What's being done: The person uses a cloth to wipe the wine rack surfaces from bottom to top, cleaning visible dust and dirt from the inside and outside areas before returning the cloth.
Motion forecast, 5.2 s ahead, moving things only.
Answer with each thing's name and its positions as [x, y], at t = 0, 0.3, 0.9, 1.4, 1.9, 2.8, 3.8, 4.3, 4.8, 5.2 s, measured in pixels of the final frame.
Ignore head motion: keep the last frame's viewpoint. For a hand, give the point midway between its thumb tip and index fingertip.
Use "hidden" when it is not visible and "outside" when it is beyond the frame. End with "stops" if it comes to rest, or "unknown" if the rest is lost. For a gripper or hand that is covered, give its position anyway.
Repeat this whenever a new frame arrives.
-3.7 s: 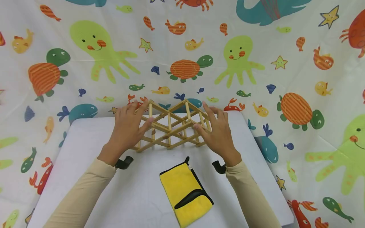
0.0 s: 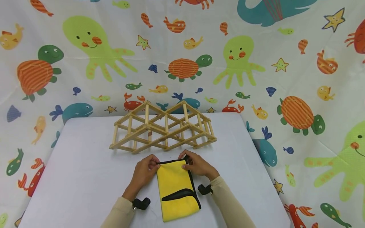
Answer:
yellow cloth with black trim: [177, 189] [176, 186] [176, 189] [176, 192] [177, 193] [175, 194] [176, 161] [186, 139] [201, 145] [194, 136]
left hand: [156, 165] [155, 161] [156, 176] [158, 199] [163, 189] [164, 188] [139, 130] [147, 123] stops
right hand: [177, 164] [177, 163] [184, 174] [191, 191] [175, 186] [173, 197] [171, 161] [183, 135] [200, 139] [192, 129]

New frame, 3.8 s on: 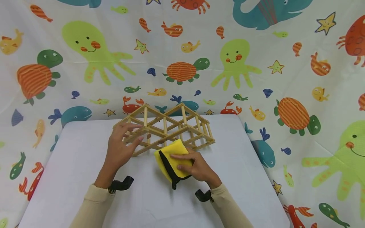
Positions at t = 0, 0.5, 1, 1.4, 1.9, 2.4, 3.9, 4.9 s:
yellow cloth with black trim: [174, 162] [184, 141] [200, 147] [192, 138] [204, 143] [205, 142] [206, 143] [207, 140]
left hand: [138, 132] [145, 125] stops
right hand: [170, 162] [182, 137] [199, 140] [190, 131] [204, 135] stops

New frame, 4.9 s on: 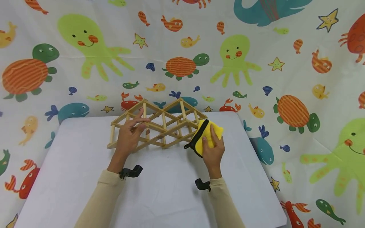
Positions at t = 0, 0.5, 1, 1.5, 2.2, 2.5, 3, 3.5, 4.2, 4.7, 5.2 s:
yellow cloth with black trim: [206, 137] [202, 139] [184, 139] [180, 139] [167, 150] [170, 146] [163, 150] [152, 134] [155, 137] [161, 137] [168, 146]
left hand: [144, 122] [144, 122] [145, 122] [144, 122] [144, 123] [142, 119] [144, 110] stops
right hand: [205, 132] [199, 133] [177, 134] [173, 133] [160, 142] [164, 141] [156, 143] [146, 127] [150, 131] [156, 134] [162, 139]

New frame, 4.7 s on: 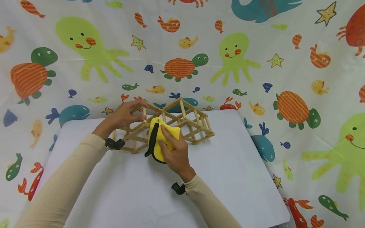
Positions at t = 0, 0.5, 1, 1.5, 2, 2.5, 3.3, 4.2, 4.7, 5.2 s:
yellow cloth with black trim: [162, 139] [168, 147] [148, 142] [144, 145] [146, 144] [144, 148] [138, 150] [150, 158] [161, 154] [155, 159]
right hand: [157, 135] [163, 140] [142, 138] [138, 139] [140, 137] [138, 140] [131, 145] [144, 150] [154, 147] [149, 151]

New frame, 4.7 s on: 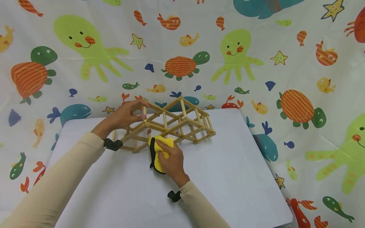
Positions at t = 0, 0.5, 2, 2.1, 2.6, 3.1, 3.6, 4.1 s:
yellow cloth with black trim: [161, 153] [155, 159] [172, 150] [169, 149] [176, 146] [178, 147] [182, 150] [182, 154]
right hand: [155, 146] [150, 150] [169, 143] [166, 142] [173, 140] [175, 142] [177, 142] [180, 147]

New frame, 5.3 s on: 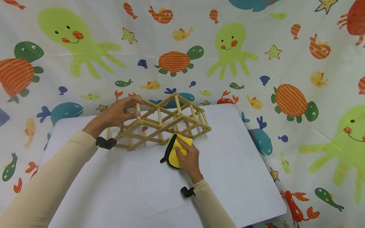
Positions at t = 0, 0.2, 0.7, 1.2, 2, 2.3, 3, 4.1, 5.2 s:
yellow cloth with black trim: [187, 144] [189, 143] [180, 148] [186, 148] [184, 145] [192, 146] [203, 142] [191, 149] [184, 147]

